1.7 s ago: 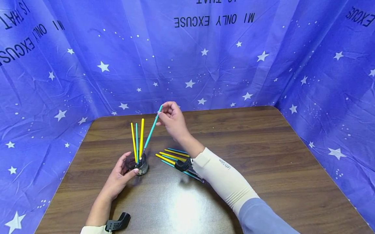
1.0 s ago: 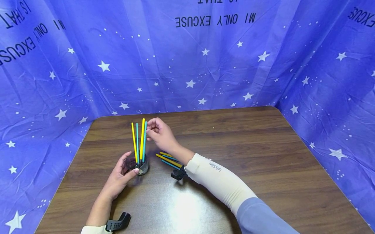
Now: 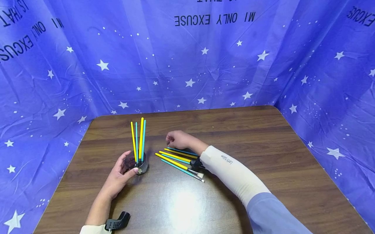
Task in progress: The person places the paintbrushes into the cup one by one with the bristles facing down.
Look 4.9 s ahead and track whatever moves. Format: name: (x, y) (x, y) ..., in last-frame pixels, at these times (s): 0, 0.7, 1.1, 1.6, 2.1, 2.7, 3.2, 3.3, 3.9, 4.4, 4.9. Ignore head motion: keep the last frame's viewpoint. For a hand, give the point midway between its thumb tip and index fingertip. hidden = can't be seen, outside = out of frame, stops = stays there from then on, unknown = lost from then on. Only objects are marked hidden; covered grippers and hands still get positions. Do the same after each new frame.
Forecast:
thin teal paintbrush: (186, 152) (186, 152) (186, 152) (186, 152) (187, 151) (186, 148) (183, 145) (181, 143) (165, 136) (151, 134) (146, 145)
right hand: (168, 145) (170, 149) (171, 149) (170, 148) (171, 147) (169, 139) (166, 128) (166, 125) (164, 113) (157, 112) (148, 126)

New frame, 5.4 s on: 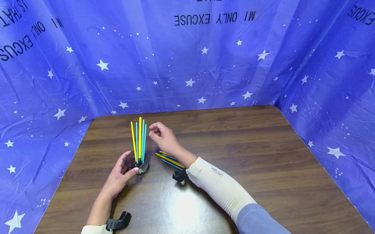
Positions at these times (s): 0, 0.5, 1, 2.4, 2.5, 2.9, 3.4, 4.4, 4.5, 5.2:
slim yellow paintbrush: (181, 155) (181, 155) (181, 155) (181, 157) (181, 156) (182, 154) (181, 148) (162, 139) (159, 136) (149, 137)
right hand: (149, 132) (162, 146) (166, 151) (166, 153) (166, 152) (167, 148) (164, 138) (159, 117) (160, 114) (154, 115)

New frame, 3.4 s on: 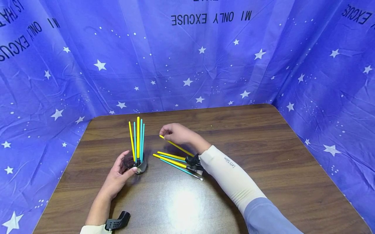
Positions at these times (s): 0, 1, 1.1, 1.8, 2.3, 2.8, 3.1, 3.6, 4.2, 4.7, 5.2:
slim yellow paintbrush: (179, 148) (160, 138) (157, 136) (147, 136) (144, 144) (144, 148) stops
right hand: (163, 138) (157, 116) (157, 114) (152, 114) (147, 123) (146, 129) (151, 134) (157, 149) (158, 155) stops

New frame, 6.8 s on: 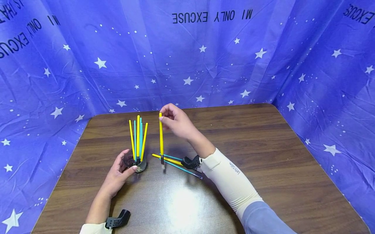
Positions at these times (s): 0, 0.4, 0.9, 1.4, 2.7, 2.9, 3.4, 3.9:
thick yellow paintbrush: (162, 142) (155, 134) (148, 139) (145, 145) stops
teal paintbrush: (179, 159) (179, 159) (179, 159) (179, 159) (179, 159) (179, 160) (179, 159) (180, 152)
right hand: (160, 117) (162, 110) (155, 118) (149, 125) (161, 154) (162, 154) (163, 153) (162, 142)

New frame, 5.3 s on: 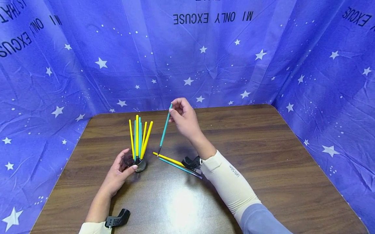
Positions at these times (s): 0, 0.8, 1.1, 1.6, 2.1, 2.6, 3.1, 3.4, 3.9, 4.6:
teal paintbrush: (165, 131) (149, 139) (145, 146) stops
thick yellow paintbrush: (176, 162) (176, 162) (176, 162) (176, 162) (176, 162) (176, 162) (176, 163) (177, 162) (177, 158) (175, 149)
right hand: (170, 107) (156, 119) (151, 127) (151, 130) (152, 146) (155, 154) (155, 155) (156, 154) (157, 146) (161, 129)

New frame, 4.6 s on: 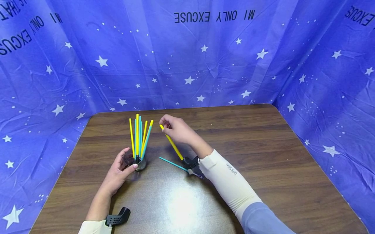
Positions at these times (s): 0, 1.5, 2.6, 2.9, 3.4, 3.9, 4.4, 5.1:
thick yellow paintbrush: (175, 148) (148, 137) (143, 145) stops
right hand: (162, 128) (156, 116) (146, 124) (147, 124) (155, 122) (158, 140) (161, 158) (162, 161)

